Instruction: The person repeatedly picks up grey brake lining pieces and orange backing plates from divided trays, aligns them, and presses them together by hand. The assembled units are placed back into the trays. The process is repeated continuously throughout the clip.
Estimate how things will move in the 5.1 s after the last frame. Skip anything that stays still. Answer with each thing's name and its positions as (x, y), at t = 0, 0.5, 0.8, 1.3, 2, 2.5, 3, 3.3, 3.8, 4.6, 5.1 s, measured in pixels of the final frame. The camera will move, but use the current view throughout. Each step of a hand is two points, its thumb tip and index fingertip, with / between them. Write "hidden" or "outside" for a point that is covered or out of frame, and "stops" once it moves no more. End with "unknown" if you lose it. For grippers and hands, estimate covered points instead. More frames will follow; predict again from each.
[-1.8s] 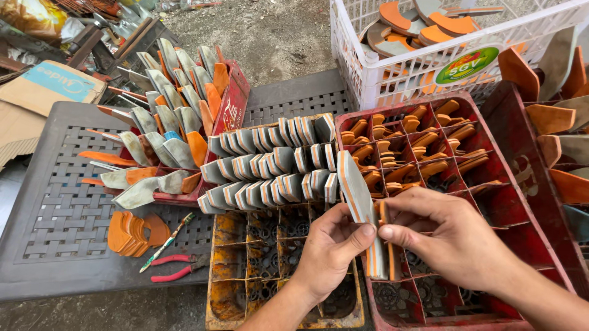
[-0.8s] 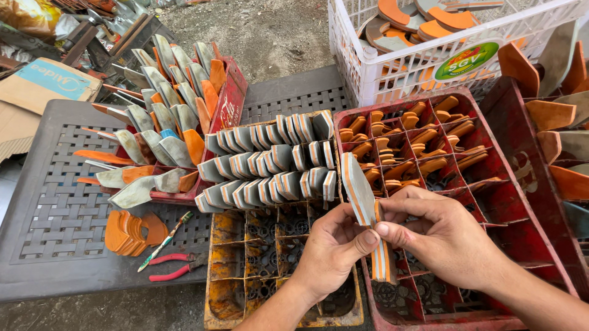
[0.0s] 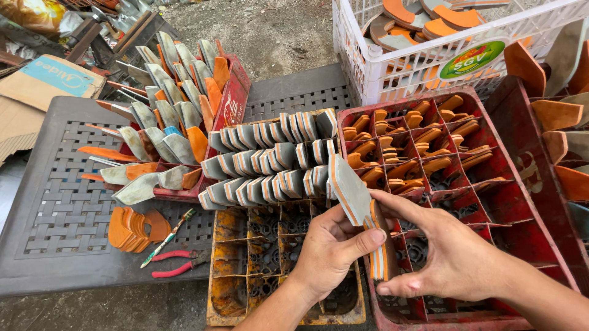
grey and orange layered blade piece: (357, 202) (352, 201) (365, 216) (380, 182) (391, 184) (387, 181) (391, 188) (392, 189) (403, 189) (549, 247) (475, 273)
brown curved backing plate: (387, 244) (383, 242) (383, 265) (388, 236) (384, 240) (385, 235) (387, 241) (387, 243) (391, 239) (535, 303) (480, 329)
left hand: (380, 233)/(382, 209) (375, 230)/(377, 213) (379, 251)/(386, 232) (376, 246)/(378, 230) (399, 280)/(384, 238) (396, 262)/(375, 231) (392, 257)/(373, 268) (396, 251)/(382, 256) (395, 246)/(370, 260) (383, 204)/(422, 233) (412, 226)/(441, 243)
right hand: (384, 296)/(369, 189) (380, 296)/(376, 189) (396, 243)/(370, 213) (396, 213)/(401, 204) (404, 218)/(402, 206) (402, 212)/(395, 199) (400, 210)/(382, 192) (397, 208)/(381, 184) (391, 213)/(382, 192) (559, 178)/(467, 231) (507, 236)/(443, 244)

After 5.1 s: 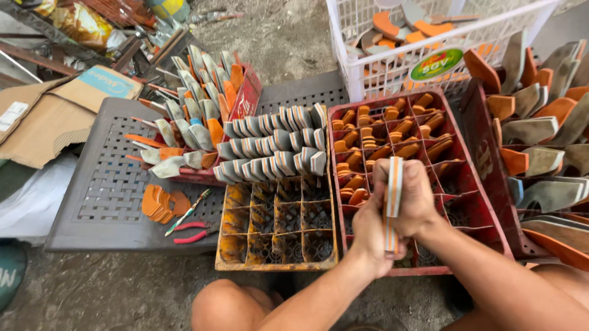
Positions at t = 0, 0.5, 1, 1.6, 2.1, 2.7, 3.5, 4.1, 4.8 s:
grey and orange layered blade piece: (393, 198) (366, 181) (388, 110) outside (408, 22) hidden hidden hidden hidden
brown curved backing plate: (395, 234) (360, 216) (371, 150) outside (408, 22) hidden hidden hidden hidden
grey and orange layered blade piece: (318, 164) (318, 164) (318, 164) (318, 164) (318, 164) (318, 164) (318, 164) (309, 169) (330, 209)
left hand: (377, 192)/(400, 204) (361, 189)/(377, 202) (356, 165)/(379, 174) (381, 184)/(381, 194) (343, 174)/(349, 166) (315, 182)/(321, 149) (314, 178)/(326, 147) (311, 185)/(323, 149) (340, 217)/(348, 169)
right hand: (414, 172)/(390, 195) (392, 161)/(367, 191) (395, 144)/(395, 138) (491, 8)/(492, 23) (414, 170)/(421, 164) (412, 173)/(421, 168) (440, 144)/(443, 137) (365, 200)/(366, 188) (349, 202)/(341, 160)

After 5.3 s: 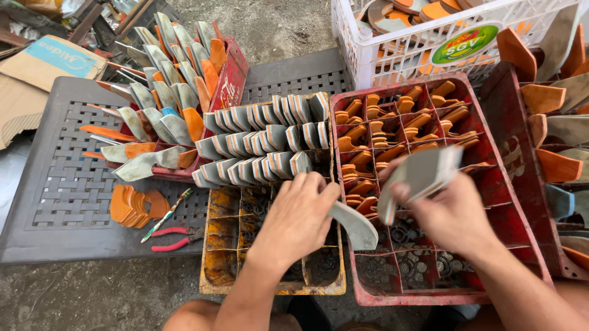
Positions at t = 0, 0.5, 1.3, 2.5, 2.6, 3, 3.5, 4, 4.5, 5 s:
grey and orange layered blade piece: (419, 179) (477, 150) (383, 206) (320, 193) (323, 194) (322, 191) (318, 189) (334, 185) (349, 191) (347, 195)
thin grey blade piece: (354, 225) (312, 163) stops
orange curved backing plate: hidden hidden hidden hidden hidden hidden hidden (391, 185) (385, 204) (397, 204)
left hand: (325, 216)/(331, 196) (297, 164)/(292, 150) (363, 251)/(355, 211) (312, 210)/(324, 199) (314, 209)/(324, 197) (315, 209)/(325, 196) (314, 209)/(323, 195) (336, 200)/(348, 183) (349, 205)/(364, 193) (347, 205)/(360, 192)
right hand: (396, 187)/(391, 174) (447, 153)/(447, 140) (380, 230)/(381, 211) (363, 207)/(362, 197) (351, 204)/(355, 197) (358, 213)/(359, 199) (356, 211)/(354, 204) (422, 160)/(424, 162) (395, 192)/(401, 168) (396, 198)/(404, 191)

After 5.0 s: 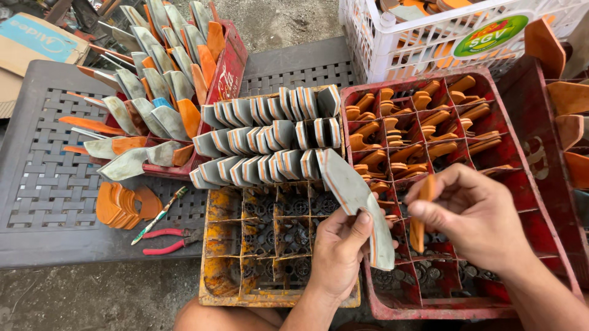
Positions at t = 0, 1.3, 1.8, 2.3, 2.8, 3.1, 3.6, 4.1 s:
grey and orange layered blade piece: (357, 198) (375, 212) (369, 196) (358, 200) (361, 212) (402, 182) (421, 177) (419, 176)
orange curved backing plate: (421, 213) (398, 243) (397, 229) (391, 231) (397, 249) (413, 233) (411, 226) (410, 225)
left hand: (366, 213)/(378, 198) (383, 229)/(389, 213) (396, 233)/(405, 218) (387, 235)/(387, 194) (389, 253)/(388, 193) (405, 244)/(409, 229) (434, 273)/(404, 210) (424, 260)/(401, 211)
right hand: (420, 207)/(428, 199) (389, 233)/(388, 206) (397, 252)/(396, 187) (393, 275)/(388, 201) (409, 289)/(391, 227) (424, 211)/(425, 202) (426, 196)/(434, 194) (424, 201)/(438, 208)

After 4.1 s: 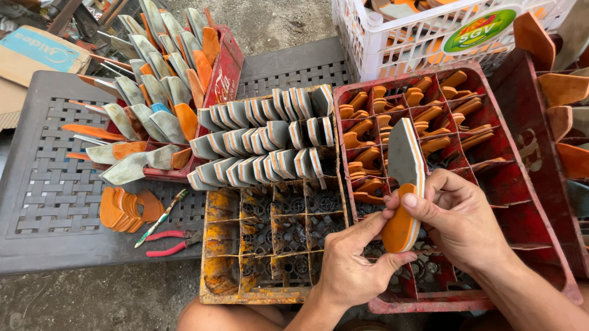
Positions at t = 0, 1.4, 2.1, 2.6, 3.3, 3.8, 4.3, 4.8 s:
grey and orange layered blade piece: (407, 173) (417, 198) (403, 178) (537, 113) (438, 168) (498, 131) (477, 134) (465, 135)
orange curved backing plate: (399, 221) (403, 238) (394, 219) (479, 172) (453, 218) (464, 199) (446, 195) (441, 196)
orange curved backing plate: hidden hidden hidden hidden (411, 196) (443, 165) (424, 169) (425, 166)
left hand: (414, 255)/(391, 207) (414, 258)/(387, 252) (409, 242)/(381, 229) (358, 198)/(357, 187) (385, 191)/(406, 185) (452, 190)/(436, 170) (433, 187)/(423, 167) (434, 184)/(426, 166)
right hand: (413, 198)/(427, 204) (422, 219)/(405, 193) (394, 205)/(385, 191) (487, 147)/(474, 128) (432, 196)/(415, 177) (455, 168)/(445, 150) (441, 164)/(435, 148) (433, 167)/(431, 158)

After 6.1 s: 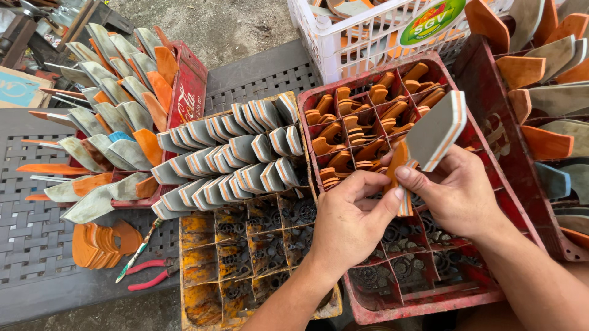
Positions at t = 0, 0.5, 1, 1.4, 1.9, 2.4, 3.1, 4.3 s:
grey and orange layered blade piece: (432, 141) (439, 140) (458, 129) (461, 137) (401, 139) (421, 167) (408, 140) (418, 135)
orange curved backing plate: (410, 202) (411, 201) (411, 194) (411, 189) (411, 182) (430, 197) (417, 188) (406, 194)
orange curved backing plate: (397, 168) (399, 170) (408, 180) (422, 191) (396, 181) (409, 191) (400, 188) (389, 188)
left hand: (401, 192)/(391, 180) (403, 195)/(397, 184) (410, 195)/(412, 181) (419, 224)/(415, 183) (417, 214)/(401, 175) (422, 217)/(423, 193) (421, 218)/(405, 171) (413, 209)/(394, 217)
right hand: (400, 170)/(396, 156) (403, 166)/(397, 154) (426, 167)/(405, 143) (442, 176)/(416, 165) (409, 165)/(415, 165) (472, 158)/(443, 141) (425, 178)/(432, 181) (424, 161)/(408, 140)

